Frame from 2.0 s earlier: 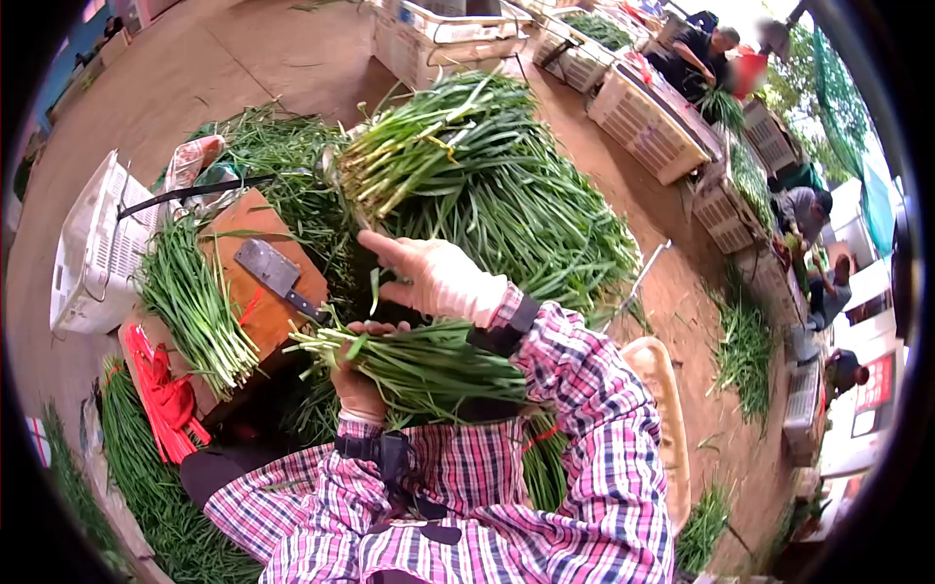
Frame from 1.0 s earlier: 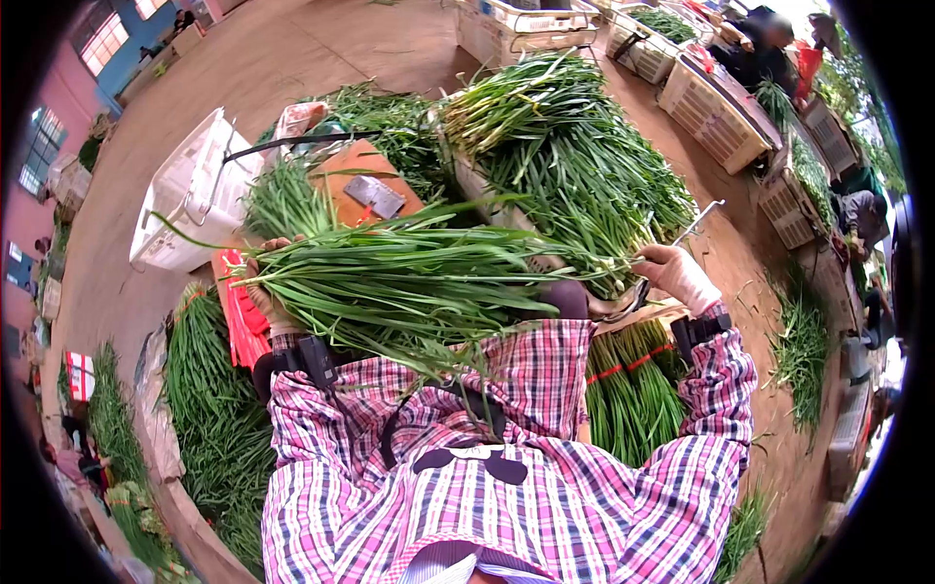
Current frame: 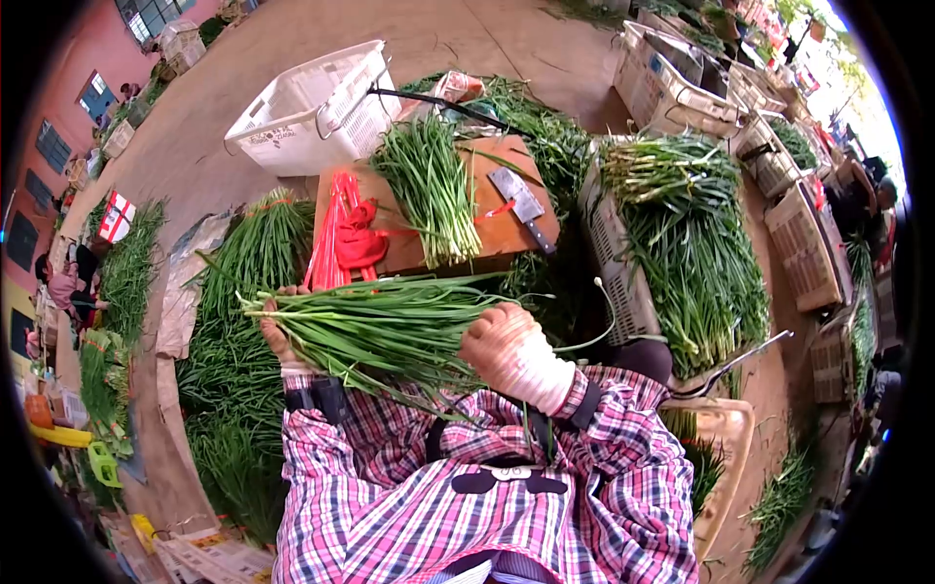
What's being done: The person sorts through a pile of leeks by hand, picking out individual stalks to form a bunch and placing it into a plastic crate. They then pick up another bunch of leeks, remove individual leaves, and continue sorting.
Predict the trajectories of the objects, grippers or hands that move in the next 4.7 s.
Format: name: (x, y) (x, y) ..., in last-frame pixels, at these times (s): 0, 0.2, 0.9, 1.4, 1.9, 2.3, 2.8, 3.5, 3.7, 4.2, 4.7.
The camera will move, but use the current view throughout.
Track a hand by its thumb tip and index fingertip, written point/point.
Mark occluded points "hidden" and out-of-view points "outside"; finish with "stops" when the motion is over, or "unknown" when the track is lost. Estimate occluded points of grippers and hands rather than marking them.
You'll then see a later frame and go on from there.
bunch of green leeks: (383, 330) (376, 326) (344, 315) (341, 320) (321, 318) (325, 333) (324, 336) (323, 321) (344, 334) (348, 344) (344, 334)
left hand: (267, 297)/(280, 289) (261, 304)/(272, 297) (234, 319)/(243, 311) (229, 316)/(238, 304) (223, 319)/(232, 309) (217, 338)/(225, 327) (218, 333)/(224, 326) (236, 329)/(242, 318) (232, 332)/(237, 331) (228, 347)/(233, 348) (235, 351)/(237, 345)
right hand: (474, 356)/(480, 350) (490, 348)/(493, 343) (676, 67)/(670, 71) (453, 119)/(447, 112) (386, 267)/(381, 258) (506, 120)/(494, 111) (400, 209)/(395, 206) (390, 283)/(395, 276) (473, 204)/(471, 203) (514, 9)/outside (436, 284)/(428, 271)

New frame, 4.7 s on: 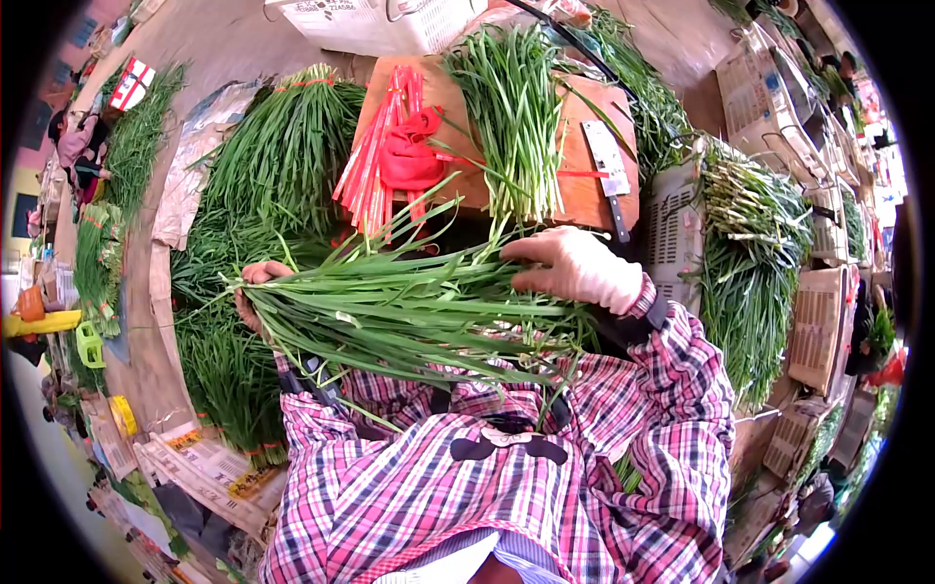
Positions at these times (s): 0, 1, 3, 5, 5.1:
bunch of green leeks: (387, 310) (416, 308) (399, 301) (452, 236) (465, 233)
left hand: (239, 298)/(242, 287) (257, 284)/(262, 277) (271, 270)/(288, 264) (277, 195)/(301, 176) (283, 195)/(309, 177)
right hand: (521, 280)/(513, 256) (849, 318)/(834, 305) (436, 309)/(422, 293) (524, 544)/(526, 540) (527, 549)/(528, 546)

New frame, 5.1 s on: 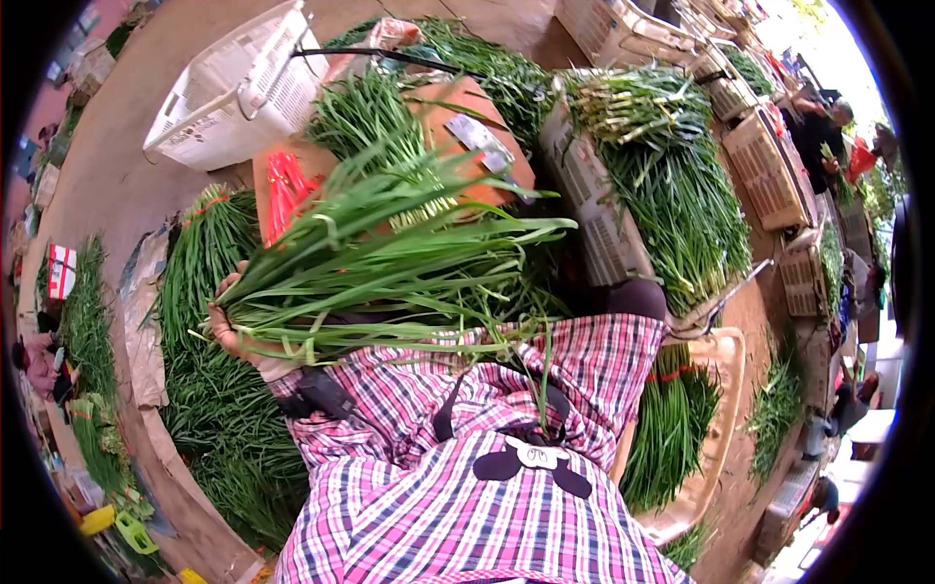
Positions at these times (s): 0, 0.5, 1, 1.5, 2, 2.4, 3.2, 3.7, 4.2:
bunch of green leeks: (373, 266) (376, 224) (325, 246) (365, 290) (468, 284) (439, 300) (401, 331) (382, 337) (368, 329)
left hand: (214, 302)/(228, 278) (222, 218)/(240, 205) (145, 272)/(166, 238) (314, 302)/(319, 285) (477, 305)/(472, 267) (458, 312)/(453, 298) (412, 336)/(405, 324) (388, 346)/(382, 331) (350, 323)/(356, 312)
right hand: (609, 516)/(609, 513) (512, 374)/(499, 341) (487, 286)/(496, 279) (513, 271)/(515, 267) (535, 268)/(533, 253) (571, 242)/(570, 238) (489, 288)/(463, 282) (505, 301)/(489, 250) (547, 70)/(525, 60)

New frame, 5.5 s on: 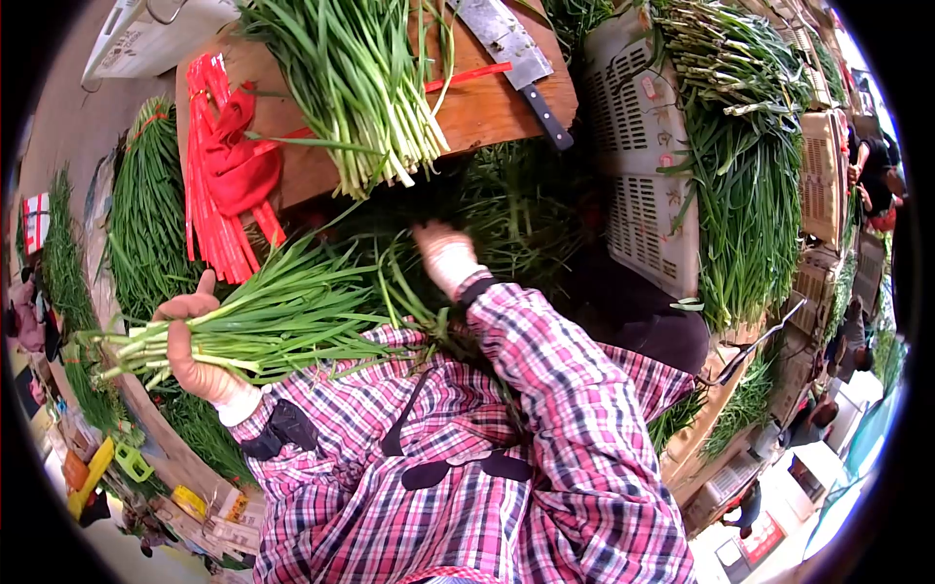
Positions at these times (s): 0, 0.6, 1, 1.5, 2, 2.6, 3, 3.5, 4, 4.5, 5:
bunch of green leeks: (270, 321) (258, 352) outside (507, 534) (696, 355) outside outside (289, 287) (201, 375) (215, 377) (201, 362)
left hand: (170, 320)/(173, 307) (134, 378)/(149, 369) unknown
right hand: (432, 243)/(419, 225) (494, 348)/(483, 315) outside/(351, 530) (632, 419)/(542, 416) (795, 303)/(765, 277) outside outside (425, 377)/(383, 241) (501, 352)/(494, 353) (417, 430)/(390, 348) (475, 496)/(456, 482)

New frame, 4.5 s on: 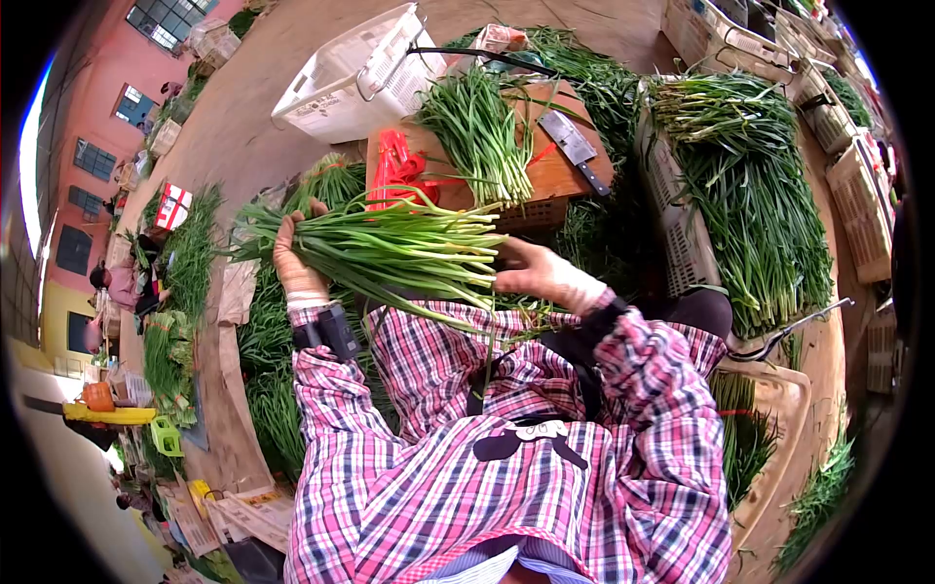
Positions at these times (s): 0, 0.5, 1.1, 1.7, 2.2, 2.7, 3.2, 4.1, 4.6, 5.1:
bunch of green leeks: (377, 251) (367, 250) (383, 246) (386, 248) (389, 238) (378, 222) (401, 229) (424, 244) (381, 244) (412, 243)
left hand: (283, 218)/(294, 217) (280, 230)/(291, 227) (287, 204)/(297, 209) (281, 192)/(281, 205) (282, 208)/(291, 195) (289, 232)/(298, 225) (296, 224)/(305, 218) (326, 224)/(339, 219) (281, 239)/(294, 230) (304, 224)/(319, 213)
right hand: (495, 282)/(490, 241) (522, 326)/(511, 326) (493, 252)/(481, 240) (504, 277)/(483, 250) (516, 291)/(506, 241) (601, 241)/(589, 267) (519, 237)/(510, 226) (514, 232)/(496, 213) (582, 312)/(578, 302) (477, 259)/(475, 238)

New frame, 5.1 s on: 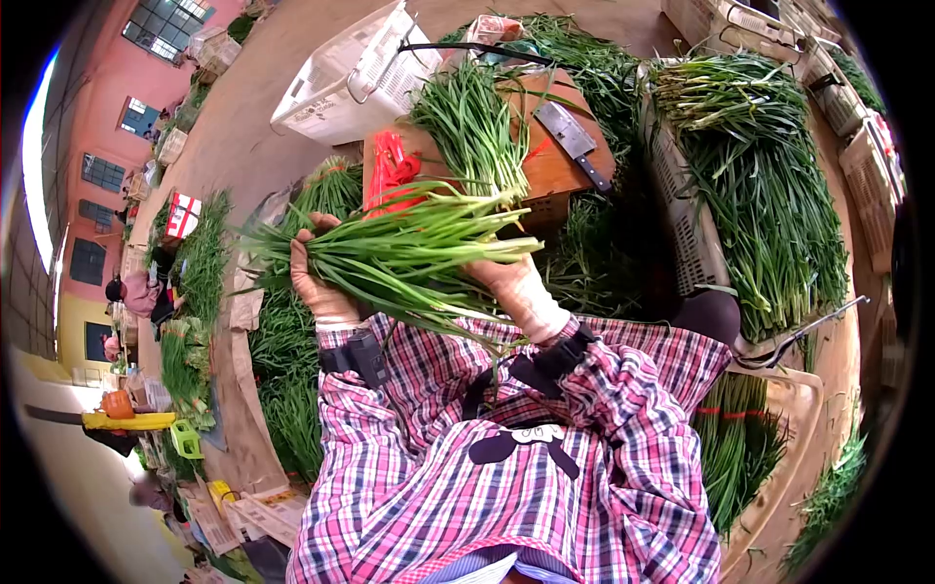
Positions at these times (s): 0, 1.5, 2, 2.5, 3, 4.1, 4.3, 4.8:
bunch of green leeks: (394, 257) (395, 244) (372, 232) (390, 236) (389, 229) (368, 237) (374, 240) (381, 246)
left hand: (289, 244)/(302, 232) (292, 255)/(297, 239) (273, 227)/(279, 224) (296, 230)/(305, 227) (299, 247)/(305, 241) (273, 234)/(283, 230) (288, 228)/(300, 224) (286, 243)/(297, 241)
right hand: (462, 271)/(461, 248) (502, 275)/(492, 260) (570, 304)/(570, 315) (479, 278)/(474, 260) (580, 259)/(561, 268) (533, 275)/(532, 248) (481, 253)/(494, 240) (511, 348)/(512, 350)

